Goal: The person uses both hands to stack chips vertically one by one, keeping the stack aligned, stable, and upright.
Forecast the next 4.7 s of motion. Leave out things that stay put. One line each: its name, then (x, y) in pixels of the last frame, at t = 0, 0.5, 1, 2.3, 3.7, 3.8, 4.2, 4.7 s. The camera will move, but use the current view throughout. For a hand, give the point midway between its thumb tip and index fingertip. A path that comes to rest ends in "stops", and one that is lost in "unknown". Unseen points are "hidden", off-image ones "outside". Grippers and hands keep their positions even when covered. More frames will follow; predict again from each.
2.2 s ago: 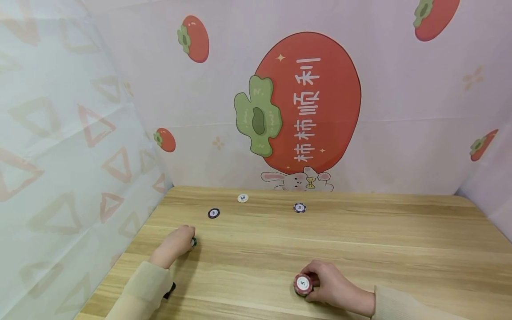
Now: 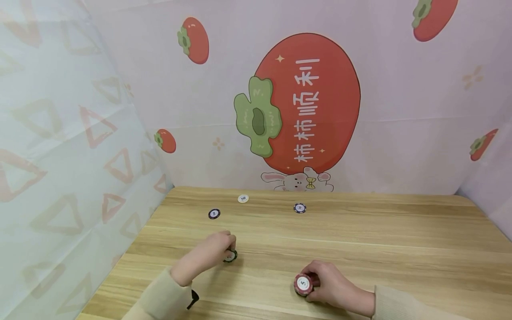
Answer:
green 20 poker chip: (230, 256) (247, 263) (266, 266) (294, 274) (303, 282) stops
left hand: (228, 255) (247, 262) (264, 264) (288, 271) (295, 279) (295, 279) (290, 273) (270, 254)

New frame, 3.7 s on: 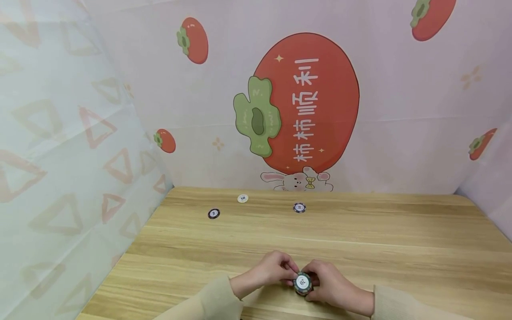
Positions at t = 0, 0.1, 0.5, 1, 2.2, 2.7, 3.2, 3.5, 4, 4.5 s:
left hand: (295, 278) (294, 278) (289, 272) (270, 253) (236, 213) (226, 205) (218, 207) (215, 211) stops

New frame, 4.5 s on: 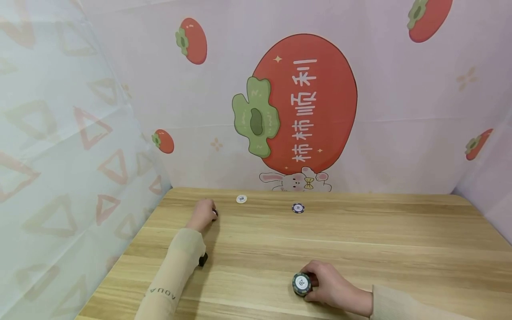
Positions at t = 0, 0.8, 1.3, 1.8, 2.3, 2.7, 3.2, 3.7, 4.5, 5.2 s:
dark purple 500 poker chip: (214, 214) (221, 221) (233, 225) (247, 232) (259, 240) (269, 248) (281, 258) (289, 266) (297, 276) (301, 280)
left hand: (210, 214) (217, 218) (230, 224) (244, 231) (257, 240) (269, 247) (282, 257) (288, 263) (293, 271) (297, 275)

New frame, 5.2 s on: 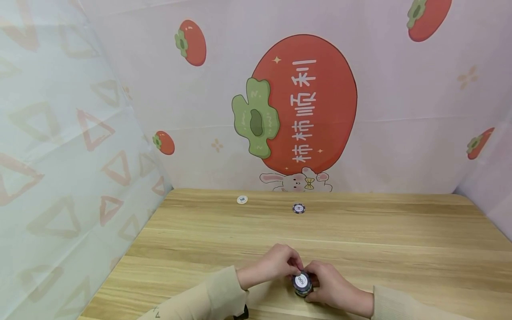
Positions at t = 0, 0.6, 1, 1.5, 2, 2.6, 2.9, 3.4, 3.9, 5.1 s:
left hand: (298, 276) (298, 277) (298, 275) (291, 259) (276, 238) (263, 219) (255, 211) (247, 202) (244, 198) (240, 203)

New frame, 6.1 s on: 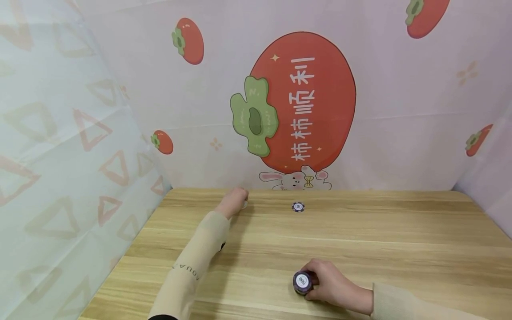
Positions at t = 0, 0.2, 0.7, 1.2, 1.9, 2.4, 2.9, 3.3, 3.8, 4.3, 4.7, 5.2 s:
white 50 poker chip: (245, 204) (246, 205) (250, 211) (257, 219) (269, 235) (276, 245) (284, 257) (289, 263) (293, 271) (298, 275) (301, 279) (301, 280)
left hand: (240, 203) (239, 204) (246, 210) (254, 219) (268, 235) (275, 244) (284, 255) (288, 260) (290, 266) (293, 270) (296, 274) (297, 275)

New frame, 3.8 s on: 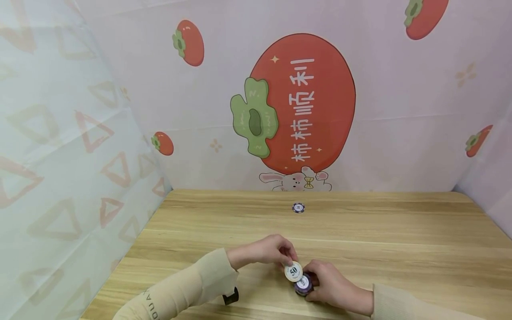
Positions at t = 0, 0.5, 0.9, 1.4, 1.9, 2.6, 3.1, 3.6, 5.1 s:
white 50 poker chip: (294, 271) (298, 276) (301, 280) stops
left hand: (290, 266) (294, 271) (296, 275) (298, 276) (298, 276) (298, 253) (297, 234) (297, 218) (300, 211)

